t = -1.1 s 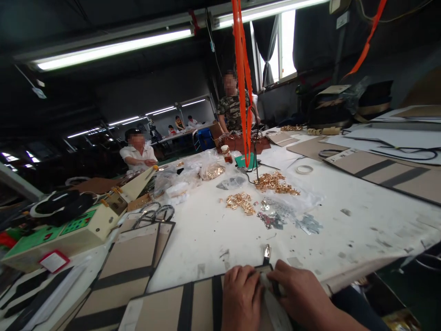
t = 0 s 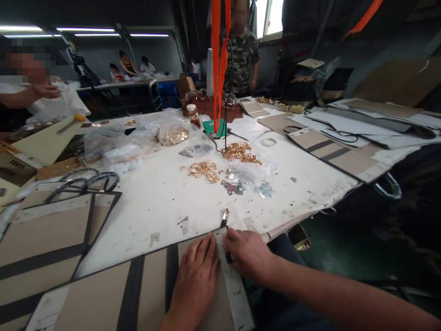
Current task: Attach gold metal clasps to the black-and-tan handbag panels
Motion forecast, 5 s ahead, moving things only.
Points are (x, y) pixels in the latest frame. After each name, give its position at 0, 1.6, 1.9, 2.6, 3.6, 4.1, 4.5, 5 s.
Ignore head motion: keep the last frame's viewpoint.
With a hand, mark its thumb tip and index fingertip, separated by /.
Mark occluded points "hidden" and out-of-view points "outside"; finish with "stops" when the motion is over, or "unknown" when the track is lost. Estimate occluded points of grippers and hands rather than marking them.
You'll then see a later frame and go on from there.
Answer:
black-and-tan handbag panel: (152, 292) (141, 321) (147, 320) (150, 271) (147, 283) (149, 289) (152, 315) (151, 322)
hand tool with pale handle end: (229, 257) hidden (222, 230) (217, 230) (225, 220) (244, 188) (250, 197) (243, 269)
square silver backing plate: hidden hidden hidden hidden hidden (239, 192) (241, 202) (231, 268)
left hand: (214, 259)/(216, 241) (213, 267)/(213, 243) (213, 263)/(214, 239) (205, 258)/(210, 239) (209, 260)/(211, 238) (211, 259)/(212, 236) (216, 260)/(215, 237) (217, 261)/(216, 238)

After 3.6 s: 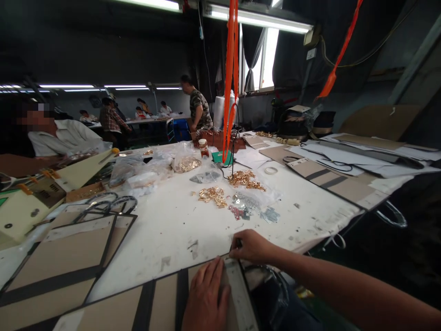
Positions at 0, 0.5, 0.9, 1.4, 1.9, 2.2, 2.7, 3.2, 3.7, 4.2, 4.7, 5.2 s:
black-and-tan handbag panel: (164, 305) (166, 312) outside outside outside outside outside outside outside outside outside outside
hand tool with pale handle end: (237, 243) (252, 213) (259, 220) (256, 296) (255, 305) (259, 293) (239, 251) (226, 248) (213, 249) (222, 246) (225, 259) (229, 249)
square silver backing plate: hidden (248, 217) (250, 227) (243, 300) (244, 305) (242, 306) (241, 302) stops
left hand: (222, 286)/(223, 261) (224, 284)/(225, 260) (229, 286)/(227, 261) (230, 287)/(228, 262) (230, 287)/(229, 262) (230, 287)/(228, 262) (230, 287)/(228, 263) (230, 287)/(227, 264) (230, 290)/(226, 266) (230, 289)/(225, 263) (228, 298)/(226, 267) outside/(241, 322)
right hand: (233, 256)/(234, 252) (251, 219)/(251, 218) (254, 233)/(253, 231) (246, 308)/(241, 298) (246, 309)/(241, 298) (245, 299)/(242, 287) (239, 219)/(245, 236) (216, 236)/(227, 256) (194, 250)/(213, 263) (212, 238)/(224, 259) (214, 249)/(228, 269) (216, 243)/(225, 261)

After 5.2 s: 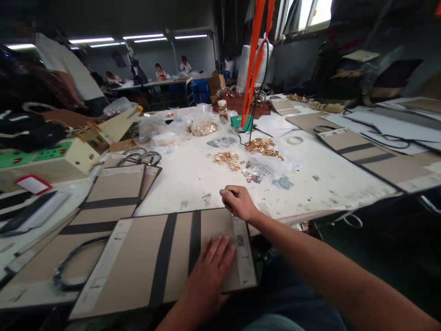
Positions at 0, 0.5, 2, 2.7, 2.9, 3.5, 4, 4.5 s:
black-and-tan handbag panel: (179, 255) (182, 252) (181, 252) (181, 250) (181, 251) (109, 277) (110, 289) (127, 287)
hand tool with pale handle end: (232, 198) (247, 209) (239, 213) (240, 214) (246, 218) outside (182, 263) (156, 311)
left hand: (232, 292)/(236, 248) (231, 276)/(242, 240) (237, 280)/(243, 242) (238, 282)/(240, 244) (231, 280)/(242, 250) (48, 290)/(53, 251) (40, 308)/(55, 264) (56, 320)/(71, 262)
right hand: (221, 191)/(228, 206) (239, 195)/(245, 210) (226, 203)/(236, 222) (225, 208)/(236, 226) (237, 210)/(249, 227) outside (157, 272)/(139, 245) (128, 327)/(102, 272)

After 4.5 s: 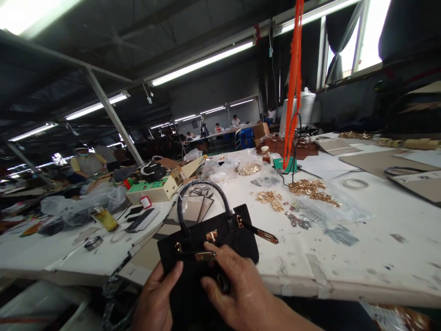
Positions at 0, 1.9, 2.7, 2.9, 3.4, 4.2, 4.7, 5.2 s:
black-and-tan handbag panel: (207, 265) (333, 312) (339, 306) (337, 289) (332, 286) (330, 297) (343, 308) (356, 312)
hand tool with pale handle end: (223, 281) hidden (285, 242) (283, 251) (276, 255) (269, 249) (292, 245) (286, 246)
narrow silver backing plate: hidden (259, 325) (273, 301) (273, 301) (272, 300) (271, 306) (274, 309) (276, 306)
square silver backing plate: hidden (271, 293) (279, 280) (279, 278) stops
left hand: (183, 264)/(180, 243) (265, 303)/(272, 295) (274, 280)/(277, 282) (274, 280)/(277, 283) (274, 278)/(277, 281) (274, 281)/(276, 281) (276, 284)/(277, 285) (252, 267)/(241, 250)
right hand: (209, 285)/(203, 246) (281, 255)/(287, 257) (283, 223)/(287, 236) (288, 231)/(292, 248) (277, 239)/(282, 258) (257, 239)/(269, 258) (281, 248)/(288, 255) (282, 248)/(284, 250)

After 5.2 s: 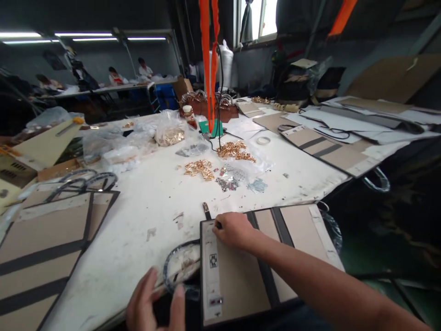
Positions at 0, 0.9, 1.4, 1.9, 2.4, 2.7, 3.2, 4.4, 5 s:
black-and-tan handbag panel: (274, 255) (269, 242) (266, 242) (270, 248) (269, 259) (269, 266) (267, 268) (274, 262) (275, 261)
hand tool with pale handle end: (219, 224) (245, 244) (245, 235) (265, 184) (254, 189) (218, 223) (217, 222) (217, 226) (234, 221)
narrow silver backing plate: hidden hidden hidden (259, 187) (245, 194) (211, 232) (212, 231) (209, 230) (214, 230)
left hand: (182, 280)/(164, 264) (207, 247)/(205, 230) (208, 248)/(206, 230) (206, 249)/(206, 230) (208, 254)/(206, 231) (209, 256)/(205, 232) (209, 256)/(205, 232) (208, 231)/(205, 231) (210, 229)/(203, 231)
right hand: (216, 229)/(218, 229) (218, 244)/(217, 238) (217, 242)/(217, 234) (263, 189)/(261, 189) (248, 198)/(247, 198) (214, 234)/(211, 234) (216, 232)/(212, 234) (217, 231)/(215, 231) (231, 200)/(237, 219)

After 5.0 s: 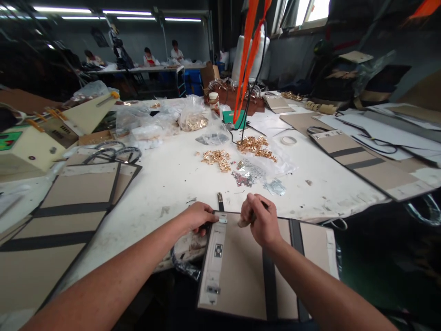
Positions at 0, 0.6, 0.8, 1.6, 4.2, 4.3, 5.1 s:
black-and-tan handbag panel: (284, 267) (278, 264) (278, 266) (281, 269) (325, 123) stops
black-and-tan handbag panel: (59, 225) (59, 225) (59, 225) (59, 225) (2, 234) outside (175, 238)
hand tool with pale handle end: (249, 217) (216, 203) (219, 201) (212, 210) hidden (277, 206) (244, 239)
left hand: (219, 220)/(213, 220) (216, 221)/(212, 222) (217, 221)/(212, 221) (216, 219)/(213, 223) (87, 193)/(85, 185) (68, 192)/(67, 182) unknown
right hand: (249, 195)/(252, 215) (203, 194)/(216, 210) (203, 197)/(215, 212) (199, 203)/(213, 217) unknown

